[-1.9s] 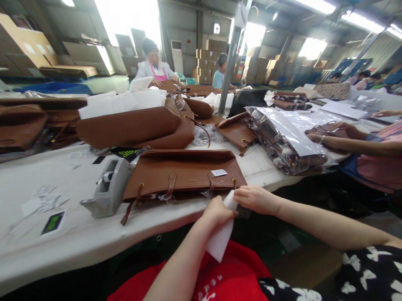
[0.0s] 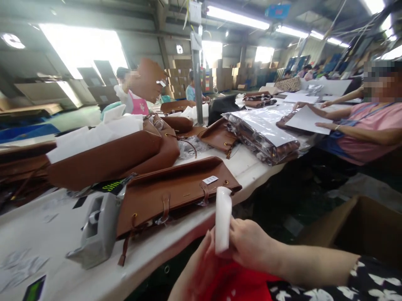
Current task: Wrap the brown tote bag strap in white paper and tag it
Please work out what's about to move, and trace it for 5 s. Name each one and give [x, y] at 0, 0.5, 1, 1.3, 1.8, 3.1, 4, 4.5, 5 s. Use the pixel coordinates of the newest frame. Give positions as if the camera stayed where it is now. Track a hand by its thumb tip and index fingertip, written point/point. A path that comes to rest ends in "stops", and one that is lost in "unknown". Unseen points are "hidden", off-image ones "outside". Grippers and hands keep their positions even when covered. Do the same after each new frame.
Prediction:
white wrapping paper: [222, 220] [237, 214] [240, 211] [246, 216] [250, 207] [236, 203] [222, 202] [222, 205] [227, 202]
right hand: [224, 248]/[225, 238] [249, 243]/[246, 237] [254, 236]/[252, 238] [259, 246]/[259, 246] [270, 247]/[256, 234] [263, 232]/[259, 231] [223, 212]/[223, 219] [221, 207]/[223, 211] unknown

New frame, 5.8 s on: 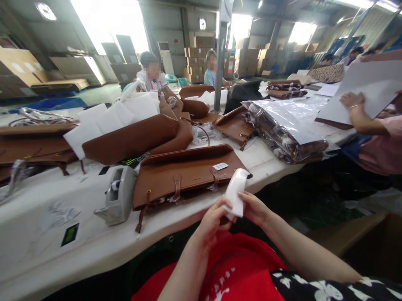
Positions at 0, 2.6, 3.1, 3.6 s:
white wrapping paper: [236, 191] hidden [225, 203] [230, 195]
left hand: [230, 211]/[229, 206] outside unknown
right hand: [237, 193]/[233, 194] [89, 249]/[98, 252] [206, 208]/[213, 213] [231, 211]/[239, 218]

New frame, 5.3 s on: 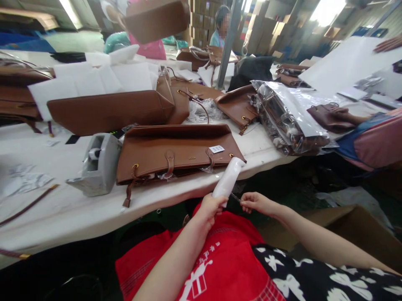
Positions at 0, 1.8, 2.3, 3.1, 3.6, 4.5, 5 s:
white wrapping paper: hidden [235, 183] [233, 182] [234, 183] [234, 185] [230, 184] [243, 188]
strip of clear tape: [235, 197] hidden [227, 184] [223, 193] [230, 193] hidden hidden
right hand: [240, 203]/[242, 205] [219, 207]/[221, 208] [231, 190]/[228, 186] [223, 192]/[223, 191] [235, 196]/[235, 196] [248, 192]/[242, 182] [246, 193]/[237, 185]

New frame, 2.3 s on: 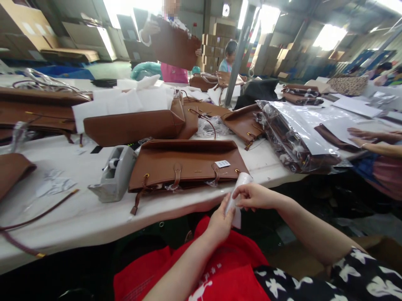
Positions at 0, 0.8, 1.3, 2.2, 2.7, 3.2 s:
white wrapping paper: [237, 197] [239, 199] [238, 201] [234, 198] [247, 203] [274, 186]
strip of clear tape: [231, 199] [227, 207] [234, 208] hidden hidden hidden
left hand: [235, 208]/[230, 195] [236, 211]/[231, 199] [237, 209]/[233, 217] [227, 202]/[234, 215] [193, 183]/[195, 163] [185, 167]/[185, 164]
right hand: [235, 206]/[233, 201] [227, 206]/[227, 205] [239, 211]/[239, 211] [253, 208]/[247, 198] [251, 209]/[242, 200] [275, 193]/[272, 180]

